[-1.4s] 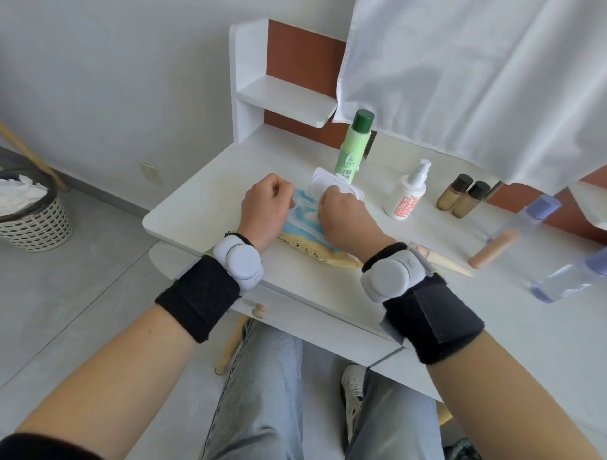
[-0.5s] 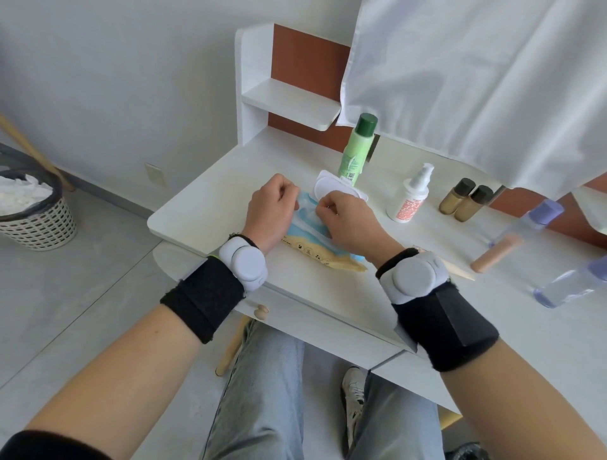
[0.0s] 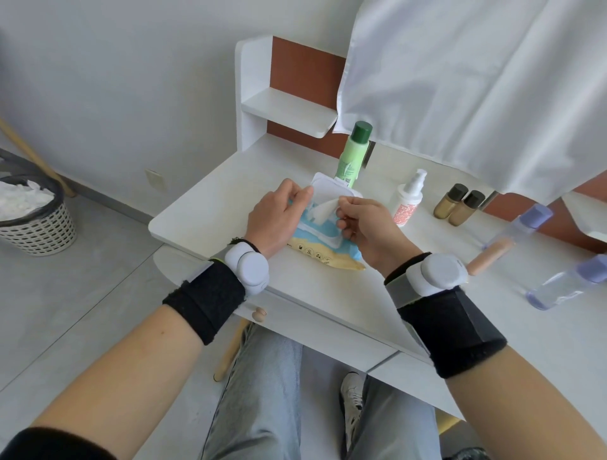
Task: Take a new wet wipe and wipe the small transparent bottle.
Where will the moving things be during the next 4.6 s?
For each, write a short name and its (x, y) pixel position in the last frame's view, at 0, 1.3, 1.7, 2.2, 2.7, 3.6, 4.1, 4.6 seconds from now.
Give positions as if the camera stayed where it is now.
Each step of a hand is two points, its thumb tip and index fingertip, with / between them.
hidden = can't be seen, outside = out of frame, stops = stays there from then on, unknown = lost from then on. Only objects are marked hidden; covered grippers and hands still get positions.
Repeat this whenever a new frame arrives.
white wet wipe: (324, 211) (329, 199) (333, 193) (387, 150) (385, 262) (387, 277) (388, 286) (374, 251)
left hand: (307, 184)/(298, 202) (315, 217)/(310, 204) (318, 218)/(311, 206) (315, 219)/(311, 208) (308, 206)/(306, 209) (308, 201)/(309, 203) (322, 202)/(328, 221) (328, 239)/(324, 234)
right hand: (339, 203)/(336, 208) (352, 185)/(342, 185) (368, 164)/(359, 167) (470, 93)/(459, 91) (349, 213)/(350, 208) (328, 215)/(318, 213) (365, 220)/(347, 213) (392, 269)/(387, 254)

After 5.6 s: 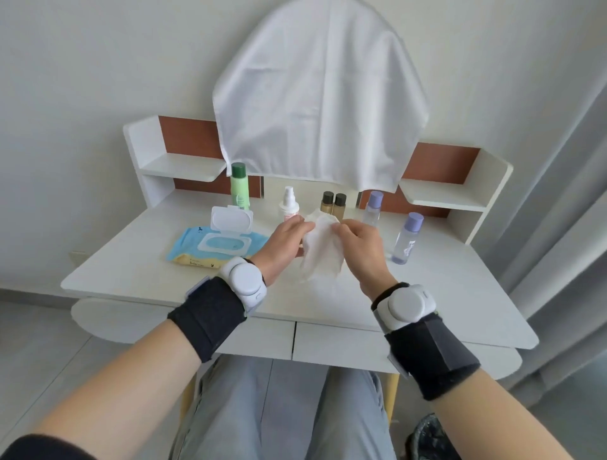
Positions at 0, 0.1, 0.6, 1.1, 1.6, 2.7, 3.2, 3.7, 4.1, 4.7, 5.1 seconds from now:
white wet wipe: (322, 247) (326, 239) (351, 247) (325, 254) (305, 245) (313, 258) (321, 259) (341, 240) (305, 266) (313, 244) (323, 246)
left hand: (317, 222)/(313, 225) (328, 223)/(309, 223) (319, 222)/(325, 221) (301, 210)/(303, 216) (261, 201)/(262, 207) (255, 229)/(261, 234) (263, 230)/(261, 235) (337, 238)/(341, 231) (307, 232)/(307, 231) (299, 215)/(289, 198) (307, 221)/(302, 205)
right hand: (339, 226)/(336, 242) (348, 224)/(346, 236) (366, 228)/(359, 235) (337, 225)/(339, 236) (331, 227)/(331, 241) (355, 257)/(356, 225) (361, 255)/(356, 215) (356, 202)/(343, 169) (324, 233)/(310, 240) (347, 219)/(339, 221) (345, 230)/(346, 215)

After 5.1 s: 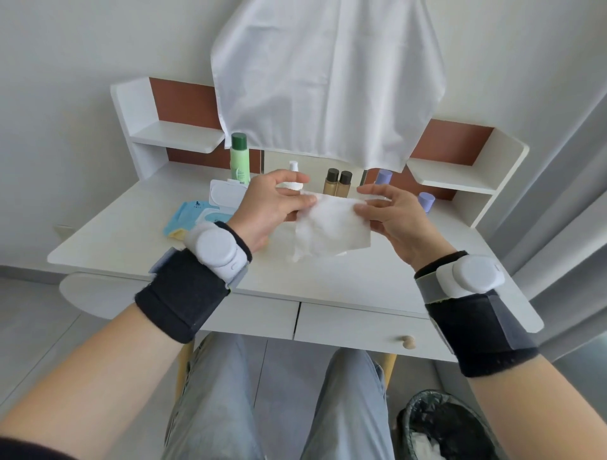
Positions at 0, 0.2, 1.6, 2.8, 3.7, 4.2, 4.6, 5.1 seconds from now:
white wet wipe: (331, 226) (330, 218) (331, 192) (372, 227) (422, 249) (416, 259) (415, 260) (421, 260)
slim cream cosmetic tube: hidden hidden (327, 234) hidden (336, 235) (348, 213) (344, 212) (340, 211)
peach cosmetic tube: (361, 215) (361, 215) (361, 215) (361, 215) (361, 215) (362, 214) (343, 194) (348, 202)
left hand: (315, 199)/(310, 181) (318, 192)/(309, 179) (309, 166)/(312, 152) (347, 197)/(344, 201) (328, 237)/(332, 223) (360, 225)/(342, 209) (346, 211)/(332, 202) (372, 193)/(368, 176)
right hand: (354, 209)/(356, 193) (356, 200)/(359, 188) (371, 174)/(374, 170) (374, 216)/(361, 210) (428, 238)/(421, 231) (420, 250)/(412, 242) (419, 249)/(408, 243) (422, 249)/(415, 240)

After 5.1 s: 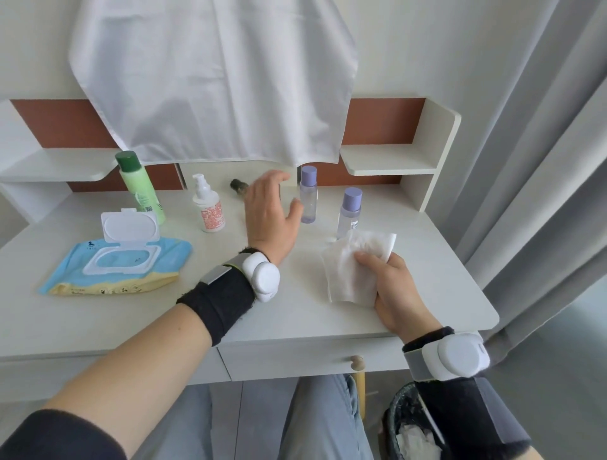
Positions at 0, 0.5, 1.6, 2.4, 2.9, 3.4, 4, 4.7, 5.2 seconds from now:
white wet wipe: (356, 267) (358, 268) (371, 260) (308, 230) (301, 218) (284, 220) (280, 244) (322, 223) (306, 233)
small clear bottle with purple cap: (348, 214) (350, 210) (302, 238) (282, 251) (282, 245) (280, 246) (267, 238) (258, 240) (249, 240)
small amber bottle with black cap: (241, 188) (231, 208) stops
left hand: (291, 198)/(284, 178) (360, 193)/(355, 178) (307, 193)/(311, 202) (272, 210)/(278, 225) (267, 206)/(278, 218) (260, 214)/(266, 217) (254, 205)/(260, 217) (251, 194)/(260, 198) (273, 209)/(262, 214)
right hand: (356, 255)/(347, 245) (357, 255)/(348, 247) (373, 248)/(369, 239) (316, 215)/(302, 216) (307, 207)/(297, 207) (279, 211)/(286, 213) (281, 231)/(283, 233) (330, 206)/(322, 206) (312, 211)/(302, 210)

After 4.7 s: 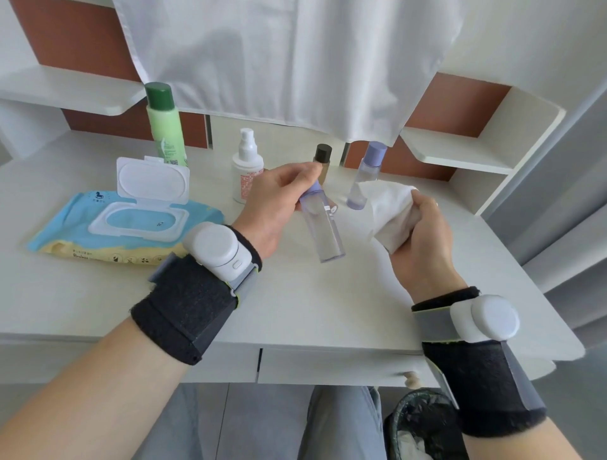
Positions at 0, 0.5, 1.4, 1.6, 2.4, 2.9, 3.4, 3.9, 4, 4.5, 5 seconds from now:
white wet wipe: (390, 212) (368, 221) (367, 210) (378, 205) (386, 205) (367, 199) (365, 219) (388, 221) (387, 220) (384, 220) (377, 221)
small clear bottle with purple cap: (321, 222) (313, 219) (324, 229) (329, 229) (332, 235) (345, 236) (334, 227) (320, 207) (319, 206) (303, 213) (314, 229)
left hand: (324, 163)/(325, 171) (349, 186)/(332, 190) (326, 181)/(323, 189) (330, 171)/(331, 187) (328, 183)/(345, 198) (330, 186)/(329, 206) (318, 173)/(325, 197) (301, 150)/(311, 166) (300, 151)/(312, 164) (323, 168)/(315, 164) (342, 173)/(358, 176)
right hand: (404, 193)/(393, 191) (383, 196)/(366, 193) (395, 193)/(368, 192) (405, 192)/(381, 189) (410, 192)/(389, 186) (369, 192)/(347, 194) (369, 205)/(367, 216) (403, 199)/(392, 202) (404, 198)/(392, 201) (401, 198)/(388, 198) (396, 195)/(382, 195)

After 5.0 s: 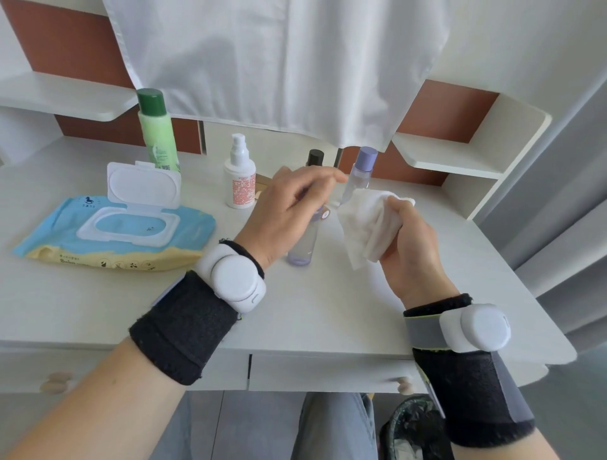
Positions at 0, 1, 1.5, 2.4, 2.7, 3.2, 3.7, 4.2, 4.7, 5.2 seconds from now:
white wet wipe: (369, 225) (360, 207) (338, 209) (379, 224) (370, 224) (368, 226) (369, 221) (365, 215) (383, 224) (373, 236)
small clear bottle with purple cap: (304, 232) (329, 234) (333, 226) (301, 196) (303, 197) (298, 188) (284, 207) (297, 198) (294, 203) (294, 203)
left hand: (332, 177)/(348, 180) (323, 177)/(326, 185) (325, 174)/(303, 190) (265, 145)/(265, 171) (269, 147)/(270, 172) (271, 164)/(265, 179) (295, 158)/(287, 162) (310, 180)/(315, 164) (347, 181)/(367, 207) (356, 233)/(366, 237)
right hand: (388, 199)/(374, 199) (373, 201)/(354, 194) (348, 204)/(319, 202) (402, 195)/(382, 198) (391, 195)/(374, 201) (388, 196)/(372, 201) (391, 193)/(367, 188) (388, 198)/(356, 181) (404, 203)/(370, 190) (399, 217)/(378, 208)

